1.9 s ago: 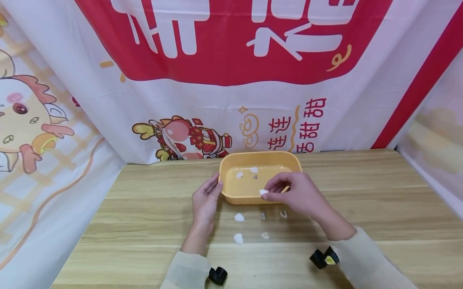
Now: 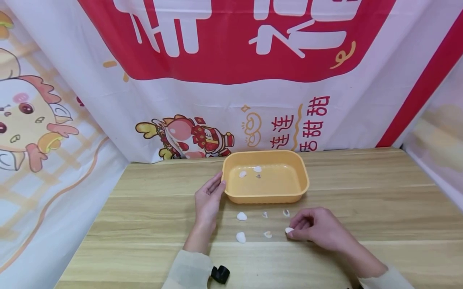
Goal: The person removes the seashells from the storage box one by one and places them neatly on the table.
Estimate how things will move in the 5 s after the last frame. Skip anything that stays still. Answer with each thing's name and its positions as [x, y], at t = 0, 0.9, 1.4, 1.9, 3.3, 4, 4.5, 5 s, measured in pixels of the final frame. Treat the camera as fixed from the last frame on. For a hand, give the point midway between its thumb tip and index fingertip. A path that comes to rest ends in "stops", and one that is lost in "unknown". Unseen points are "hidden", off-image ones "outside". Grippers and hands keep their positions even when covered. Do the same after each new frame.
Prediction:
right hand: [285, 231] [286, 233] [286, 233] [289, 226] [265, 176] [255, 174] stops

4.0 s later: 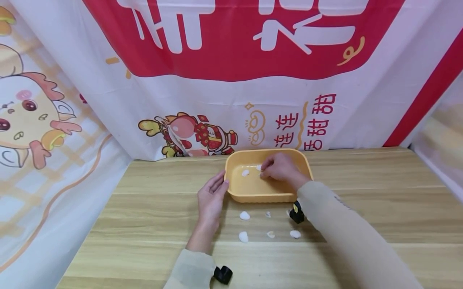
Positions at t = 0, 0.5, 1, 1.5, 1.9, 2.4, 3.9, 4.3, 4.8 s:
small gray seashell: hidden hidden hidden [261, 176] [260, 176] [259, 170] [276, 191] [264, 215] [249, 243]
right hand: [258, 173] [258, 174] [258, 175] [259, 175] [258, 175] [257, 168] [274, 192] [262, 215] [247, 244]

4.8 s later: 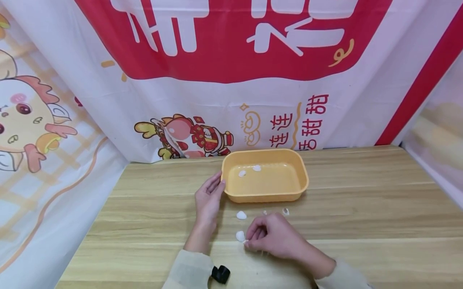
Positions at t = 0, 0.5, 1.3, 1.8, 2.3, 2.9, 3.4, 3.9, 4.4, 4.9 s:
small gray seashell: [245, 242] [240, 257] stops
right hand: [243, 243] [238, 259] [239, 259] [243, 249] [259, 220] unknown

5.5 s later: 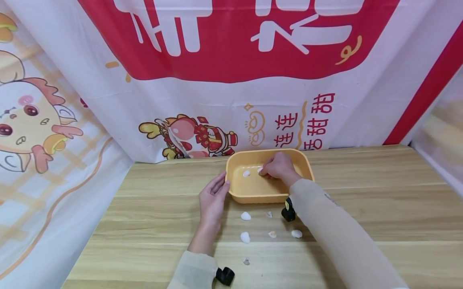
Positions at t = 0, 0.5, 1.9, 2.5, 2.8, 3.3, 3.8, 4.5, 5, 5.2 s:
large white seashell: [260, 170] [260, 170] [263, 169] [267, 172] [269, 177] [274, 190] [275, 214] [276, 247] [277, 247] [276, 252]
right hand: [258, 172] [258, 173] [262, 169] [267, 173] [269, 178] [273, 190] [274, 215] [275, 247] [275, 249] [274, 253]

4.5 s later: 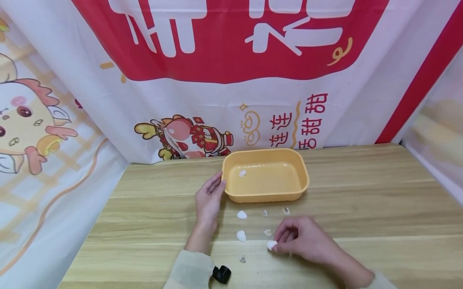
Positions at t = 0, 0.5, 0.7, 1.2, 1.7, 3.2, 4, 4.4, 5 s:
large white seashell: [272, 245] [273, 245] [271, 249] [272, 255] stops
right hand: [270, 245] [270, 246] [270, 250] [270, 254] [270, 255] [270, 186] [243, 172] [239, 173] [239, 175]

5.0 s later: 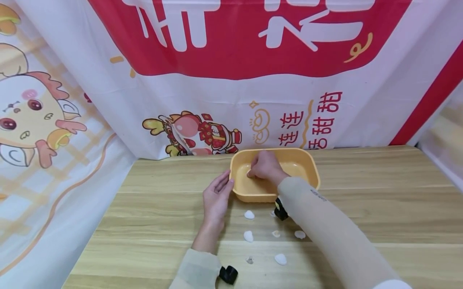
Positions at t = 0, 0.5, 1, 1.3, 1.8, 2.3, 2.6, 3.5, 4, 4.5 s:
white rounded seashell: [249, 175] [249, 174] [250, 174] [253, 173] [254, 174] [255, 169] [258, 168] [275, 179] [294, 208] [300, 239]
right hand: [247, 174] [247, 174] [248, 175] [251, 174] [251, 175] [252, 170] [256, 168] [272, 178] [291, 206] [298, 238]

